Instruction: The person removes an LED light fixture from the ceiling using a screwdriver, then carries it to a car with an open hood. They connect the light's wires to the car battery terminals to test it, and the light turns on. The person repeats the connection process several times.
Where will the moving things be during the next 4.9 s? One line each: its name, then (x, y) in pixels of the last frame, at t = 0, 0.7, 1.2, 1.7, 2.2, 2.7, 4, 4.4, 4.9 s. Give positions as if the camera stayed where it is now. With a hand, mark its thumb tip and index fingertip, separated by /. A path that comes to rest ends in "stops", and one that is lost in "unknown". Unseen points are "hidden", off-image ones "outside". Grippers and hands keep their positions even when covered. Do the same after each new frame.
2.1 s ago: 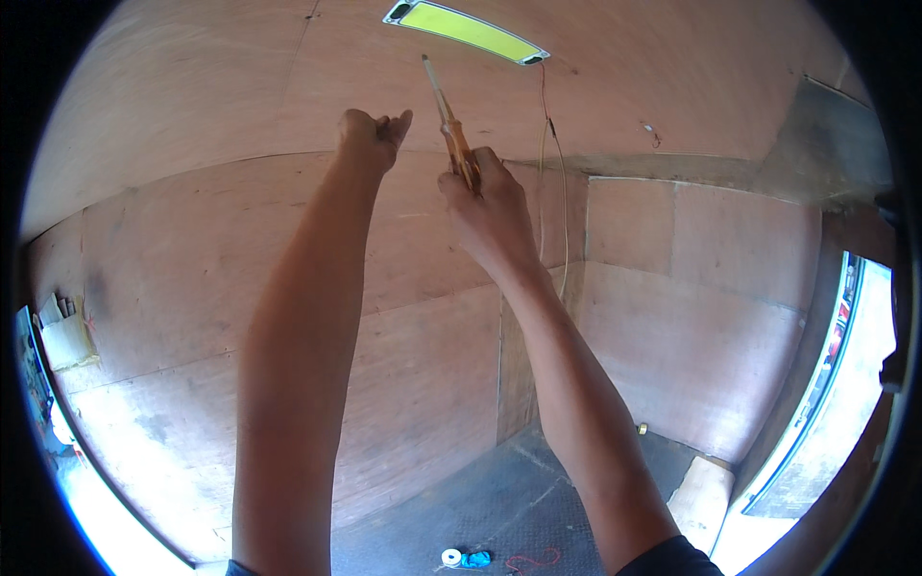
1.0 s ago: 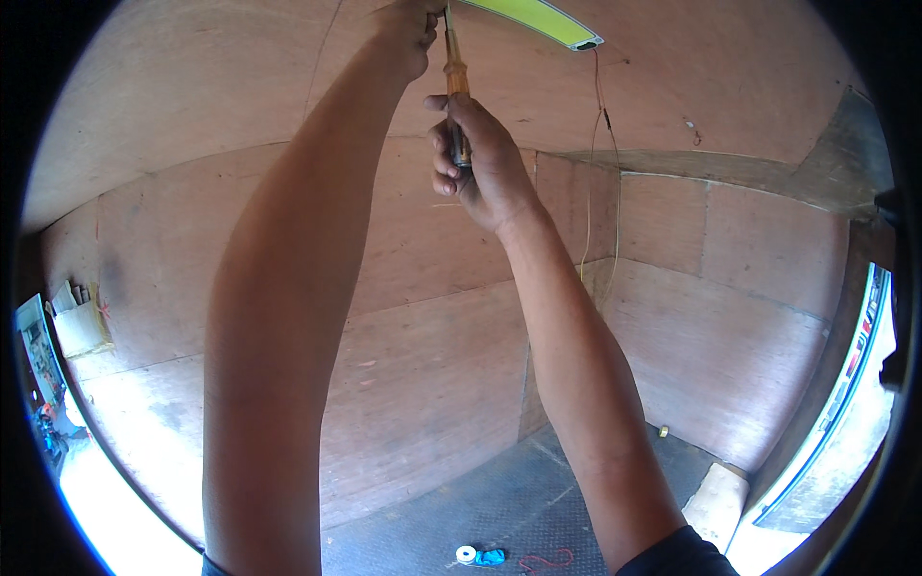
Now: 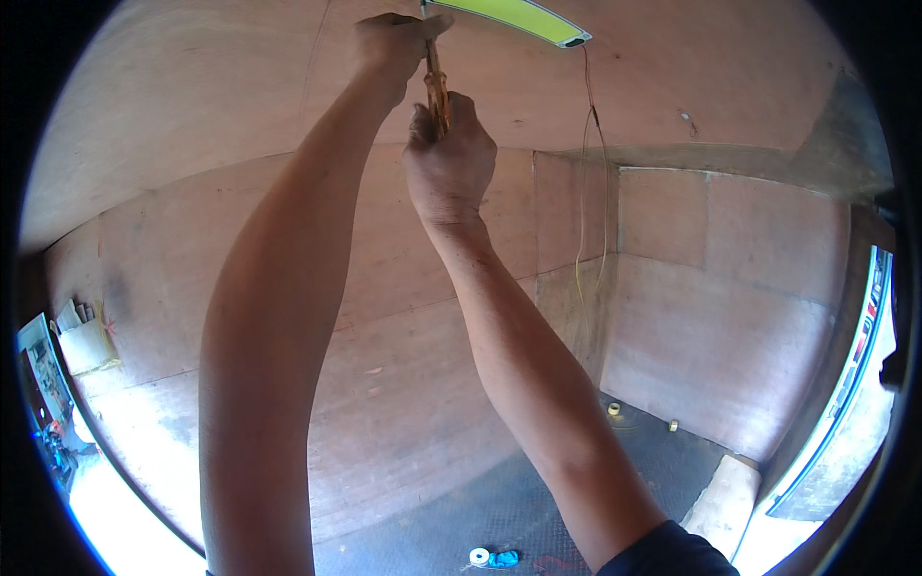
orange-handled screwdriver: (435, 82) (424, 92) (495, 99) (614, 106) (603, 103) hidden outside (613, 482) (628, 207)
left hand: (443, 23)/(426, 37) (430, 10)/(436, 21) (415, 3)/(427, 11) (540, 82)/(555, 85) (577, 45)/(579, 53) (508, 389)/(515, 383) (468, 563)/(464, 556) (538, 528)/(545, 518) (609, 166)/(605, 160)
right hand: (419, 98)/(430, 108) (425, 103)/(408, 124) (488, 144)/(519, 133) (604, 126)/(613, 130) (594, 121)/(601, 125) (676, 286)/(681, 269) outside (617, 502)/(618, 496) (633, 238)/(622, 244)

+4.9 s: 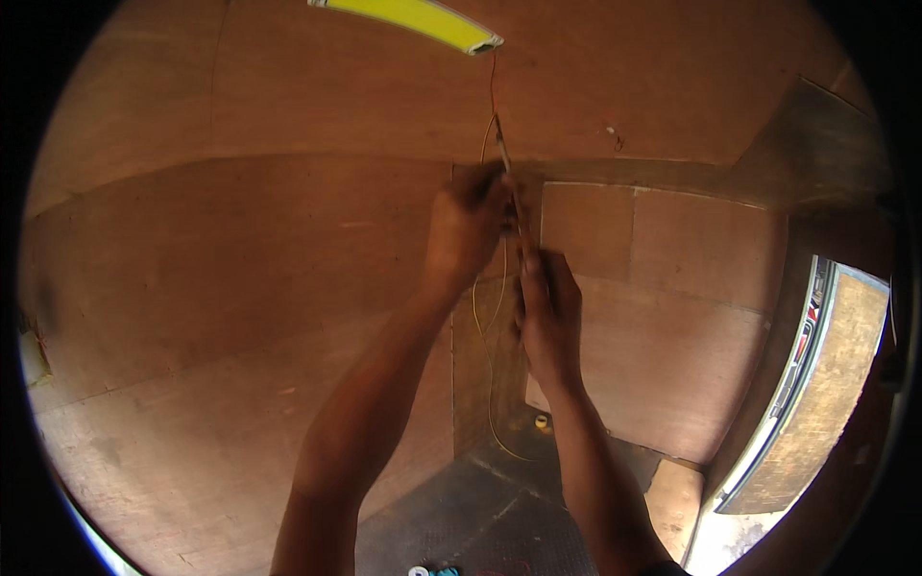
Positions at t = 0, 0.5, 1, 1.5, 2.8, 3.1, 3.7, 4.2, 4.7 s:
orange-handled screwdriver: (523, 223) (507, 106) (502, 109) (500, 113) (491, 118) (483, 120) (501, 109) (538, 150) (570, 187)
left hand: (503, 177)/(503, 170) (499, 67)/(490, 53) (497, 68)/(482, 52) (498, 69)/(483, 48) (496, 76)/(491, 87) (492, 67)/(495, 78) (485, 50)/(490, 51) (474, 28)/(484, 29) (452, 38)/(470, 37)
right hand: (526, 258)/(516, 264) (514, 121)/(497, 138) (505, 124)/(488, 136) (508, 125)/(484, 134) (479, 138)/(495, 146) (486, 144)/(471, 160) (496, 138)/(517, 131) (535, 189)/(559, 172) (557, 203)/(577, 200)

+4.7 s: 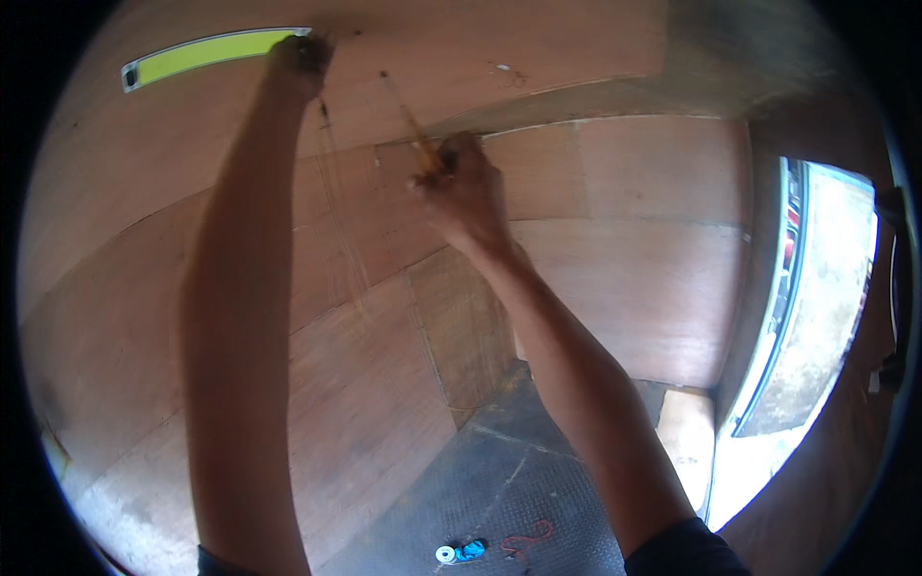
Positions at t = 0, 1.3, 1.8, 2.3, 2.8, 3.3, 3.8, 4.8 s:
orange-handled screwdriver: (425, 148) (320, 119) (318, 119) (320, 118) (321, 119) (322, 111) stops
left hand: (293, 43)/(311, 34) (310, 46)/(308, 44) (310, 47)/(310, 43) (312, 47)/(311, 43) (314, 50)/(314, 43) (310, 52)/(311, 46) (320, 54)/(323, 68) (271, 19)/(272, 42)
right hand: (413, 170)/(438, 159) (323, 118)/(315, 130) (321, 117)/(311, 130) (318, 117)/(316, 128) (327, 115)/(312, 128) (312, 127)/(325, 126) (313, 121)/(316, 125) (322, 129)/(328, 130)

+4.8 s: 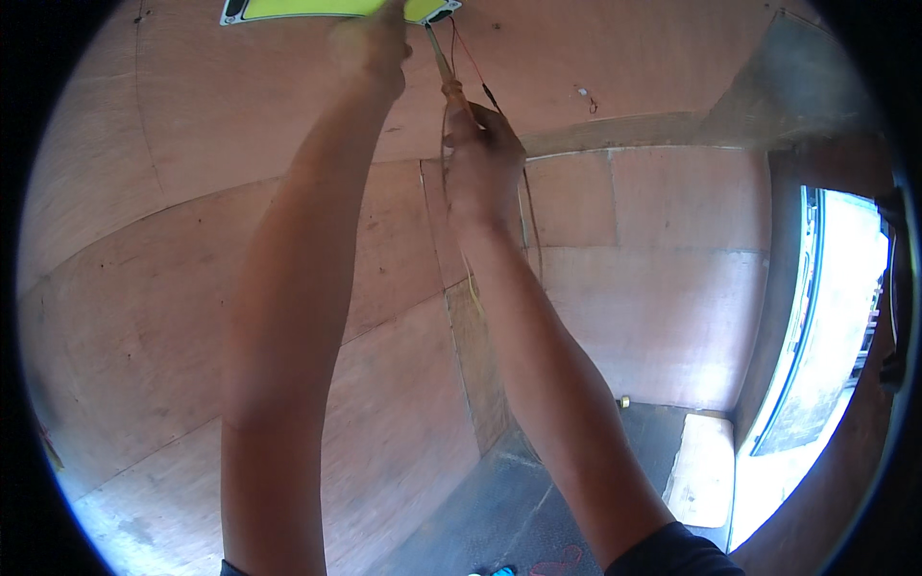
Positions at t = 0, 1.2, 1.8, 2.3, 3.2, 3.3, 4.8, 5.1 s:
orange-handled screwdriver: (454, 94) (460, 97) (455, 97) (417, 276) outside outside outside outside
yellow LED light panel with wires: (340, 6) (338, 13) (340, 11) (308, 142) outside outside outside outside
left hand: outside/(390, 12) outside outside/(363, 4) (321, 84)/(325, 116) outside outside outside outside
right hand: (458, 116)/(457, 120) (495, 118)/(479, 128) (475, 114)/(464, 131) (440, 289)/(415, 290) outside outside outside outside

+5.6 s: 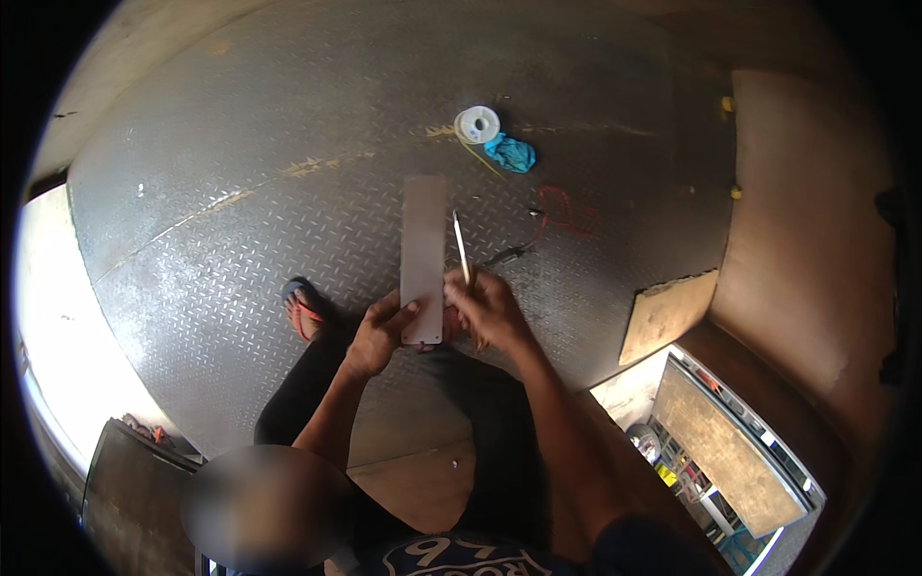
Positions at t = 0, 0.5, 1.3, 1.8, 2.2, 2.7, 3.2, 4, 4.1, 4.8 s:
orange-handled screwdriver: (467, 276) (452, 214) hidden hidden hidden hidden hidden hidden hidden hidden
yellow LED light panel with wires: (424, 261) (300, 302) hidden hidden hidden hidden hidden hidden hidden hidden
left hand: (416, 303)/(426, 296) (318, 342)/(320, 316) unknown
right hand: (450, 289)/(450, 291) (432, 230)/(442, 208) unknown

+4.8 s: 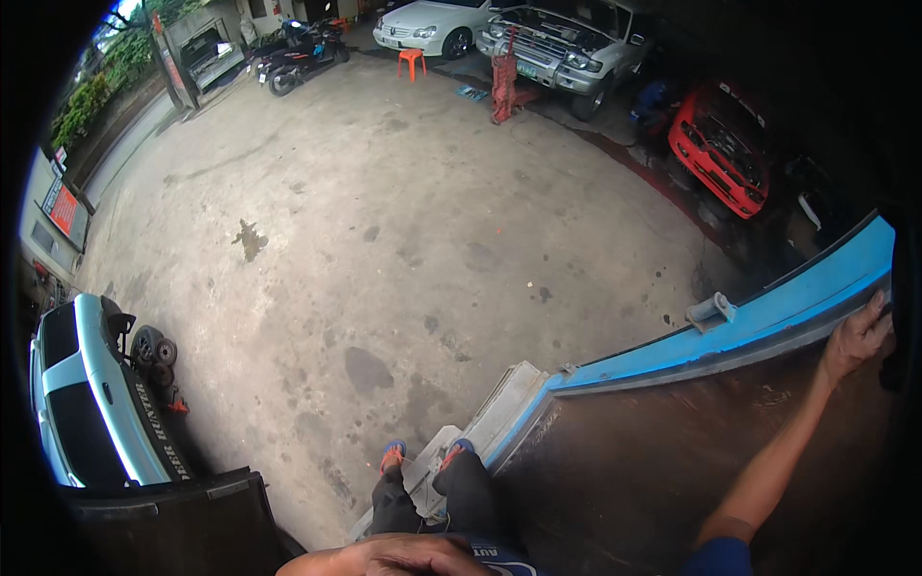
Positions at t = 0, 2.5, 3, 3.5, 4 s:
yellow LED light panel with wires: hidden (425, 276) (311, 251) (313, 223) (292, 224)
left hand: outside (420, 287)/(426, 284) (314, 254)/(316, 242) (319, 224)/(322, 222) (304, 223)/(305, 224)
right hand: (880, 291)/(881, 294) (544, 377)/(569, 380) (375, 318)/(376, 316) (394, 229)/(392, 233) (307, 223)/(306, 223)

